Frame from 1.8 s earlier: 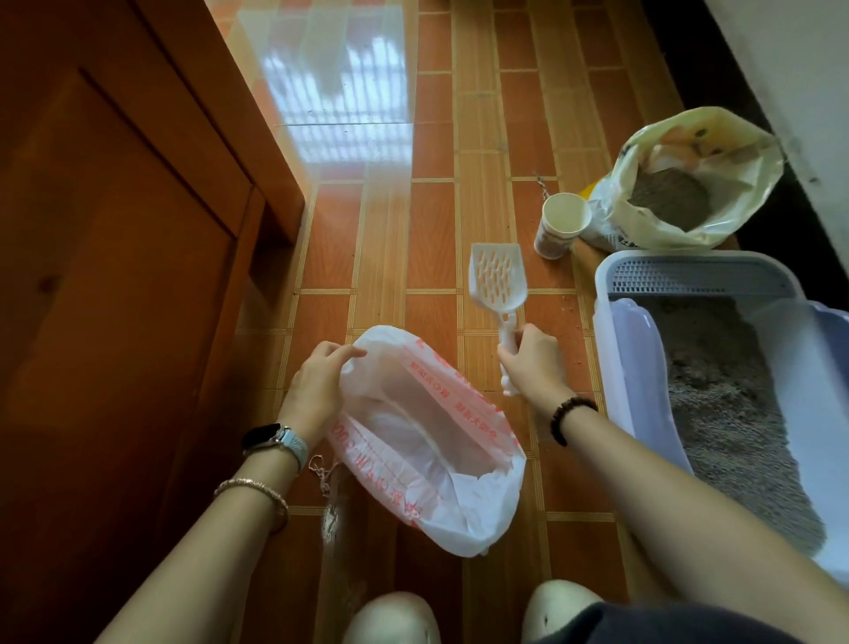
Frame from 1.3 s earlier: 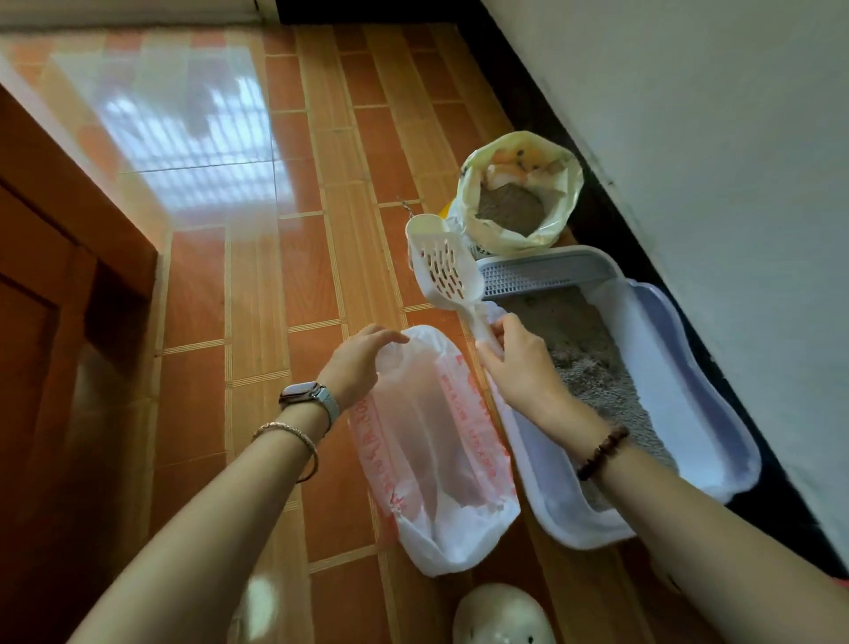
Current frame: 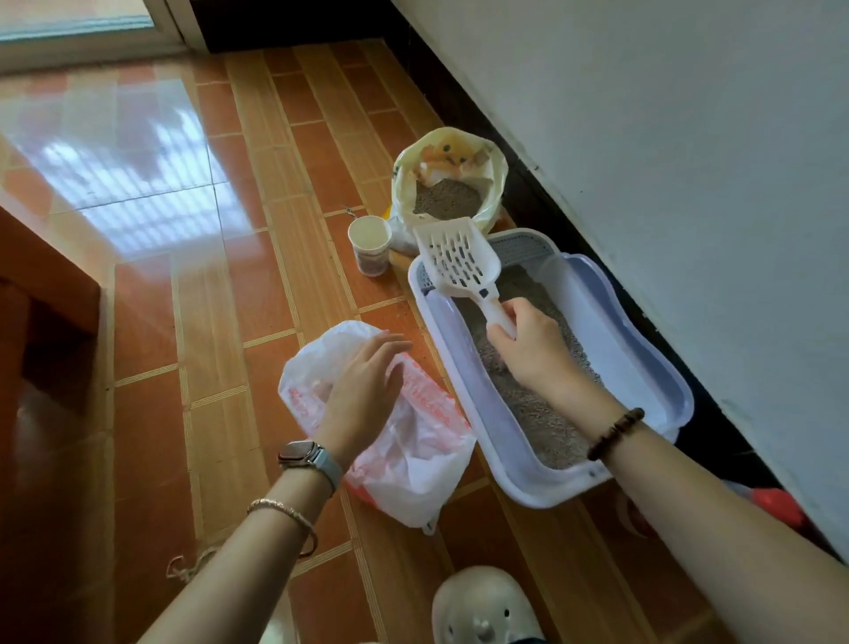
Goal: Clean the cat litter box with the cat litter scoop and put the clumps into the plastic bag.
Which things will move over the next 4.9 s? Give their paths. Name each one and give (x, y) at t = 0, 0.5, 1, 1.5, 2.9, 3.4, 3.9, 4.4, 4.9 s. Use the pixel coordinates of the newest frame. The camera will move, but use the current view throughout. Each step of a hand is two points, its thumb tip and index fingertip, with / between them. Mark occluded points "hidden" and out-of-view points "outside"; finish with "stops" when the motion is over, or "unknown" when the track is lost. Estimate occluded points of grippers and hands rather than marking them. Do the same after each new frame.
white slotted litter scoop: (463, 267) (552, 344) (541, 374) (503, 354) (524, 327) (528, 325) (512, 303) (392, 315) (369, 349)
white and red plastic bag over a container: (391, 425) (370, 418) (370, 418) (370, 418) (370, 418) (370, 418) (370, 418) (370, 418) (366, 437)
left hand: (399, 366)/(410, 345) (482, 389)/(495, 383) (479, 384)/(488, 383) (472, 392)/(486, 383) (473, 398)/(488, 381) (472, 399)/(487, 382) (468, 391)/(479, 373) (339, 420)/(281, 403) (293, 450)/(269, 417)
right hand: (491, 317)/(496, 314) (597, 354)/(597, 349) (596, 376)/(586, 379) (529, 365)/(524, 355) (567, 359)/(564, 342) (567, 359)/(565, 344) (557, 341)/(554, 325) (445, 345)/(441, 325) (424, 371)/(417, 352)

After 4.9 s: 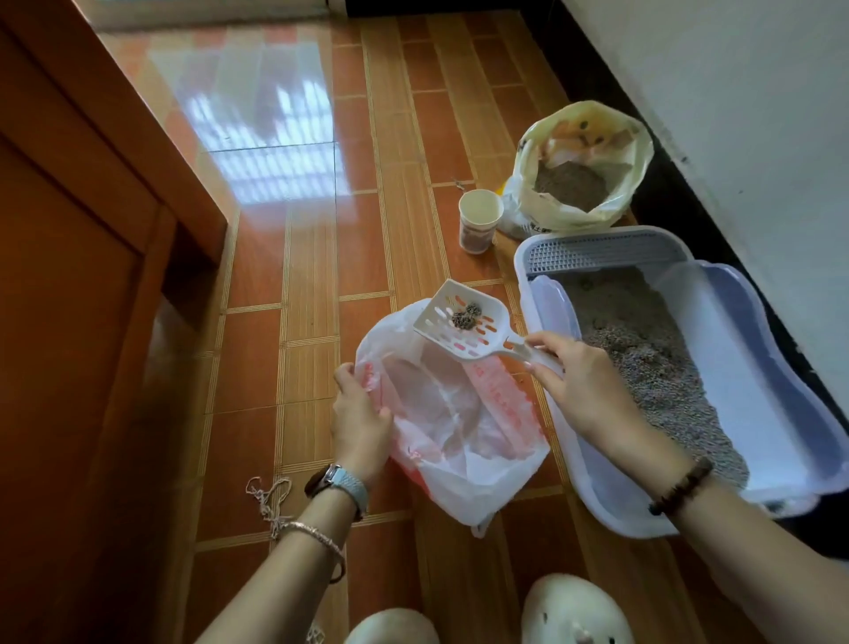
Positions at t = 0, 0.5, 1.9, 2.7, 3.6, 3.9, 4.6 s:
white slotted litter scoop: (471, 325) (450, 339) (647, 305) (641, 355) (651, 336) (654, 337) (670, 303)
white and red plastic bag over a container: (447, 414) (432, 381) (430, 369) stops
left hand: (375, 409)/(358, 372) (369, 333)/(361, 316) (560, 352)/(575, 343) (580, 368)/(591, 369) (581, 372)/(593, 371) (581, 373)/(593, 371) (574, 367)/(595, 359)
right hand: (526, 360)/(521, 339) (507, 357)/(500, 339) (700, 333)/(700, 334) (672, 378)/(667, 368) (689, 382)/(685, 364) (695, 382)/(690, 365) (715, 354)/(708, 337)

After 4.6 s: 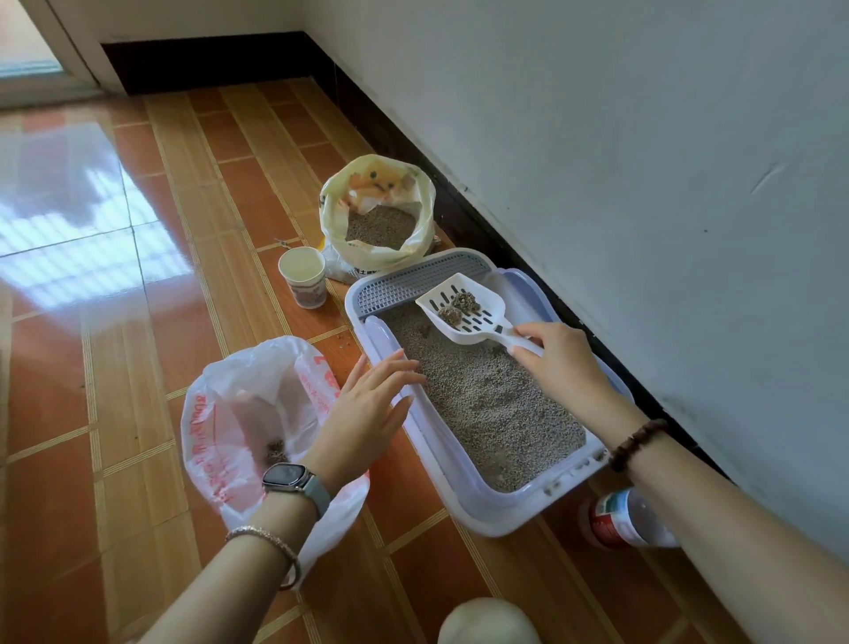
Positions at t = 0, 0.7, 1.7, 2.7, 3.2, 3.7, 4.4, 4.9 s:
white slotted litter scoop: (470, 312) (286, 381) (284, 402) (496, 342) (514, 368) (473, 335) (449, 327) (482, 342)
white and red plastic bag over a container: (272, 446) (285, 456) (289, 455) (268, 446) stops
left hand: (407, 394)/(424, 379) (227, 469)/(219, 444) (231, 469)/(204, 433) (401, 388)/(410, 374) (414, 393)/(421, 386) (411, 395)/(424, 383) stops
right hand: (512, 345)/(506, 332) (345, 402)/(337, 386) (361, 401)/(344, 396) (534, 355)/(543, 360) (551, 379)/(554, 378) (499, 349)/(498, 348) (481, 349)/(478, 341) (521, 373)/(518, 356)

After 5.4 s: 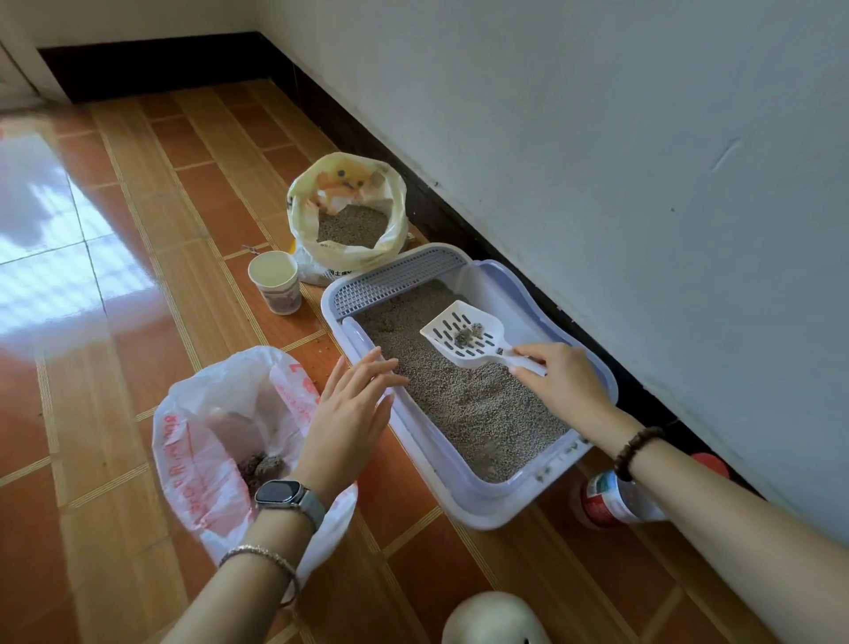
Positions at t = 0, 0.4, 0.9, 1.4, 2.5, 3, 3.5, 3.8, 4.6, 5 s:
white slotted litter scoop: (470, 336) (448, 322) (285, 367) (269, 397) (459, 296) (435, 304) (400, 312) (422, 337) (418, 348) (434, 387)
white and red plastic bag over a container: (249, 459) (249, 459) (275, 467) (274, 463) (252, 456) stops
left hand: (390, 393)/(405, 384) (380, 392)/(395, 374) (209, 463)/(217, 450) (194, 490)/(194, 481) (390, 385)/(401, 372) (379, 391)/(404, 372) (379, 394)/(405, 369) (374, 396)/(401, 372) (374, 398)/(398, 378) (375, 400)/(399, 380)
right hand: (512, 368)/(510, 348) (494, 353)/(488, 333) (345, 382)/(340, 355) (352, 395)/(343, 399) (492, 319)/(487, 321) (464, 327)/(464, 327) (436, 326)/(433, 319) (464, 340)/(455, 333) (461, 345)/(450, 337) (480, 370)/(455, 355)

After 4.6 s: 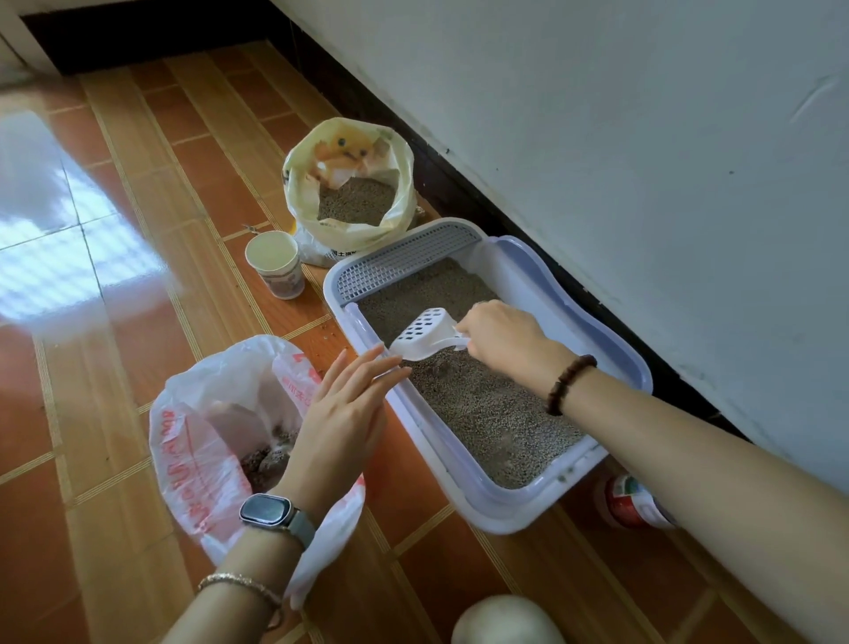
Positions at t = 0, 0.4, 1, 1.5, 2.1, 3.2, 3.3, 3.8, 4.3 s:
white slotted litter scoop: (428, 336) (446, 380) (464, 345) (486, 302) (554, 370) (472, 354) (464, 347) (419, 313) (420, 309)
right hand: (475, 333)/(464, 323) (497, 361)/(469, 345) (526, 314)/(482, 310) (546, 304)/(538, 308) (589, 335)/(599, 355) (506, 367)/(514, 369) (497, 358)/(505, 357) (450, 327)/(458, 325) (453, 332)/(461, 330)

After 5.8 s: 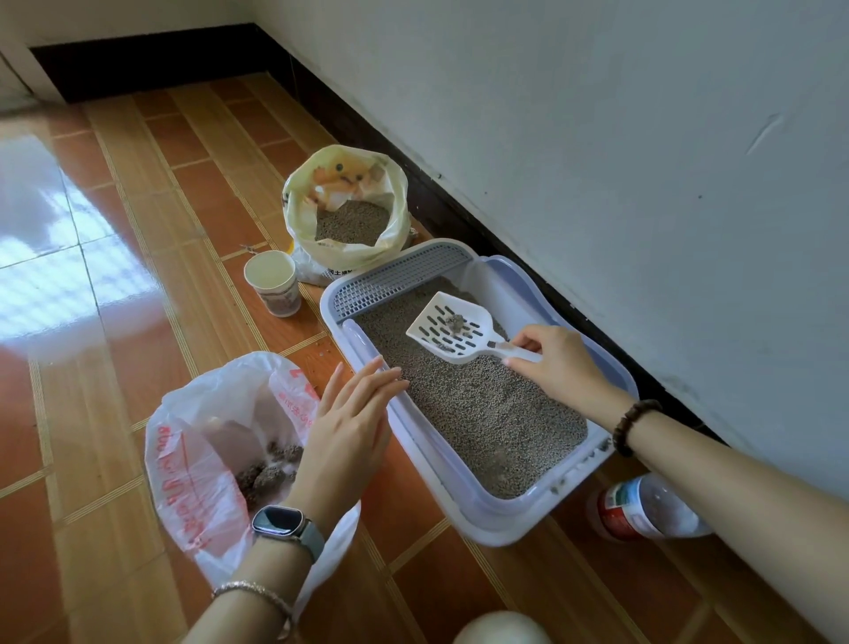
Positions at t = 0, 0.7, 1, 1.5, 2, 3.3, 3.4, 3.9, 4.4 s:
white slotted litter scoop: (458, 331) (465, 273) (368, 295) (263, 415) (254, 403) (456, 318) (450, 317) (433, 303) (451, 305)
white and red plastic bag over a container: (248, 470) (248, 470) (248, 470) (266, 485) (273, 477) (247, 461) stops
left hand: (382, 408)/(406, 384) (381, 415)/(406, 384) (305, 455)/(317, 424) (200, 510)/(192, 485) (196, 502)/(182, 476) (377, 374)/(396, 362) stops
right hand: (503, 360)/(508, 354) (521, 307)/(524, 296) (434, 328)/(436, 315) (327, 419)/(333, 404) (345, 388)/(341, 399) (489, 318)/(499, 310) (483, 315)/(495, 310) (457, 316)/(463, 324) (483, 331)/(487, 325)

